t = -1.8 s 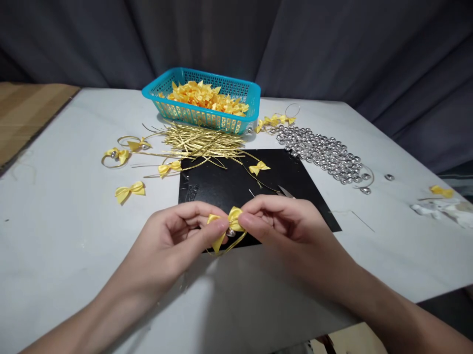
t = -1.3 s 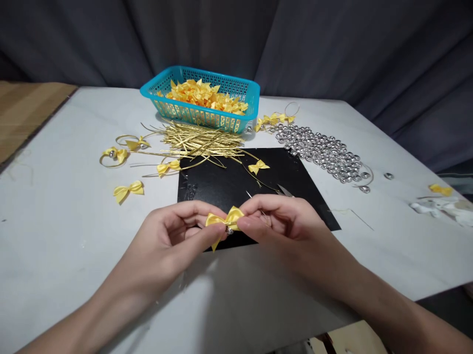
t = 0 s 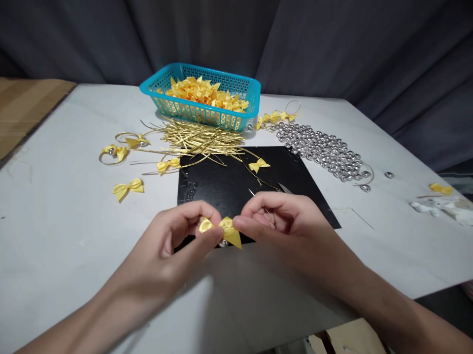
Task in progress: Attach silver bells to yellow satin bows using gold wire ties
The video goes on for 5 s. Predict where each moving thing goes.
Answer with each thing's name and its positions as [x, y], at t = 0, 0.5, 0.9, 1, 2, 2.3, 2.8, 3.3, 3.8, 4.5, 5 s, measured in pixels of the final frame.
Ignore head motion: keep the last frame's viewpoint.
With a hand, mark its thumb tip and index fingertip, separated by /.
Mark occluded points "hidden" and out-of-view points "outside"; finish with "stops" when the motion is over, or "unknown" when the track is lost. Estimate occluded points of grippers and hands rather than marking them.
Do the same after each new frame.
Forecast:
yellow satin bow with silver bell and gold tie: [222, 231] [220, 223] [221, 218] [222, 220] [224, 223] [226, 224] [226, 224] [225, 228] [225, 228] [225, 225] [238, 247]
left hand: [226, 223]/[221, 237] [224, 218]/[220, 230] [224, 213]/[221, 226] [224, 213]/[221, 227] [226, 214]/[223, 228] [228, 216]/[226, 232] [228, 213]/[222, 248] [225, 215]/[221, 241] [223, 215]/[216, 246] [226, 216]/[221, 239] [239, 237]/[236, 259]
right hand: [233, 217]/[245, 230] [252, 213]/[244, 213] [252, 225]/[243, 225] [253, 227]/[245, 234] [251, 232]/[246, 243] [251, 230]/[246, 243] [253, 227]/[241, 240] [263, 210]/[266, 227] [248, 225]/[247, 242] [253, 229]/[246, 240] [340, 156]/[324, 177]

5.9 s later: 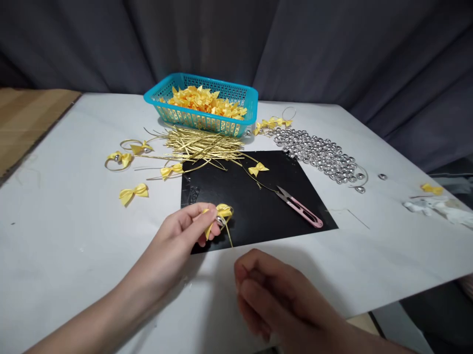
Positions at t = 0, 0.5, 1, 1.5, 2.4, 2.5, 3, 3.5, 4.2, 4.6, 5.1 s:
yellow satin bow with silver bell and gold tie: [219, 216] [223, 221] [222, 221] [225, 225] [221, 226] [221, 225] [223, 228] [222, 229] [222, 230] [223, 232] [226, 236]
left hand: [224, 208]/[218, 231] [226, 212]/[227, 230] [225, 213]/[224, 227] [228, 218]/[222, 247] [226, 219]/[220, 245] [226, 216]/[220, 241] [226, 219]/[214, 245] [226, 221]/[218, 248] [226, 218]/[219, 246] [227, 221]/[218, 252] [232, 221]/[218, 254]
right hand: [238, 281]/[249, 308] [251, 260]/[255, 284] [257, 272]/[249, 305] [238, 236]/[236, 250] [234, 230]/[232, 248] [235, 229]/[233, 245] [242, 229]/[240, 248] [235, 232]/[233, 249] [233, 230]/[234, 246] [233, 225]/[237, 246] [241, 223]/[233, 239]

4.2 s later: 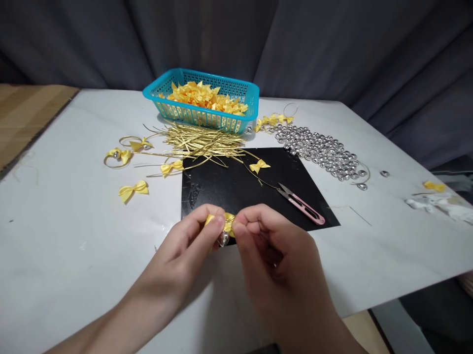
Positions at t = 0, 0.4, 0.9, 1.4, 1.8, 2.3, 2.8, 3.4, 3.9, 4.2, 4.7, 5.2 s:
yellow satin bow with silver bell and gold tie: [225, 226] [225, 228] [228, 233] [230, 232] [235, 236] [237, 241] [234, 237] [232, 231] stops
left hand: [228, 215]/[221, 242] [230, 217]/[221, 248] [234, 217]/[220, 251] [234, 217]/[223, 245] [238, 221]/[233, 248] [243, 225]/[238, 251] [236, 218]/[231, 247] [229, 216]/[227, 245] [229, 215]/[231, 233] stops
right hand: [236, 227]/[236, 243] [235, 221]/[241, 242] [243, 220]/[236, 236] [243, 227]/[243, 236] [246, 225]/[254, 233] [245, 228]/[252, 235] [295, 208]/[267, 194] [273, 229]/[256, 220] [263, 238]/[256, 249] [260, 240]/[254, 255] [256, 237]/[249, 251] [247, 233]/[248, 251]

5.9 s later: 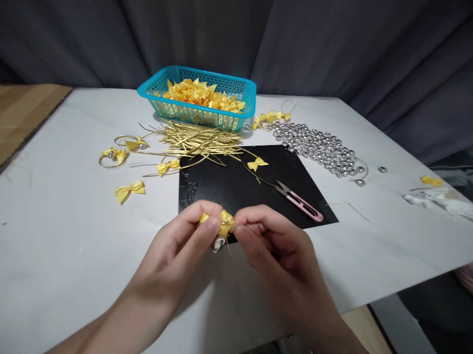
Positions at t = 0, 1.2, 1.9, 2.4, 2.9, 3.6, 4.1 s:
yellow satin bow with silver bell and gold tie: [221, 225] [222, 226] [218, 220] [224, 225] [220, 219] [217, 214] [228, 230]
left hand: [220, 213]/[222, 236] [224, 213]/[220, 236] [221, 212]/[222, 233] [224, 217]/[227, 234] [220, 212]/[226, 229] [216, 206]/[217, 223] [233, 222]/[230, 239]
right hand: [238, 225]/[235, 237] [232, 222]/[229, 233] [230, 228]/[228, 241] [232, 234]/[230, 246] [230, 224]/[228, 236] [224, 238]/[218, 244] [231, 212]/[233, 216]

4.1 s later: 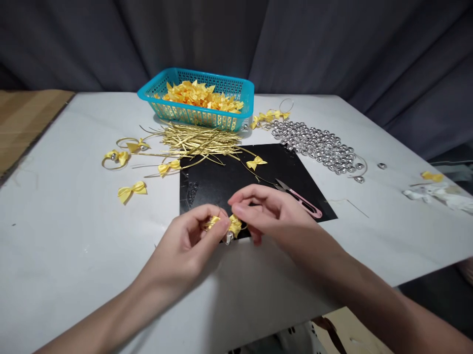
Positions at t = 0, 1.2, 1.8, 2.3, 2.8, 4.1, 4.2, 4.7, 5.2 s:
yellow satin bow with silver bell and gold tie: [228, 226] [227, 228] [224, 219] [223, 217] [221, 223] [223, 219] [224, 220] [228, 226] [231, 221]
left hand: [232, 218]/[229, 235] [228, 221]/[227, 231] [228, 211]/[224, 225] [226, 207]/[224, 223] [227, 207]/[227, 221] [221, 211]/[217, 223] [224, 212]/[220, 224] [221, 212]/[222, 222] [226, 209]/[225, 219]
right hand: [229, 209]/[232, 213] [234, 180]/[236, 189] [267, 150]/[258, 173] [282, 147]/[288, 157] [217, 221]/[227, 231] [285, 164]/[262, 177] [289, 162]/[267, 174] [266, 184]/[256, 197] [245, 184]/[239, 192]

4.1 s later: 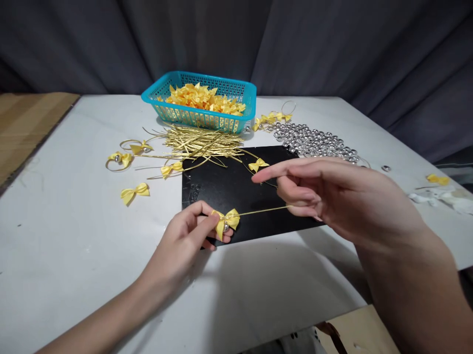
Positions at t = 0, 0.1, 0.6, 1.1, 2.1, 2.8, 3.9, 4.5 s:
yellow satin bow with silver bell and gold tie: [225, 222] [226, 223] [230, 229] [234, 224] [229, 218] [234, 218] stops
left hand: [224, 214]/[219, 226] [226, 215]/[222, 227] [223, 215]/[224, 225] [229, 212]/[228, 222] [234, 220]/[232, 221] [230, 217]/[231, 217] [236, 223]/[233, 227] [242, 231]/[236, 237]
right hand: [289, 168]/[265, 180] [293, 166]/[271, 177] [269, 188]/[260, 200] [248, 188]/[241, 196] [245, 222]/[225, 229] [247, 207]/[242, 218] [240, 220]/[245, 228] [239, 227]/[245, 237]

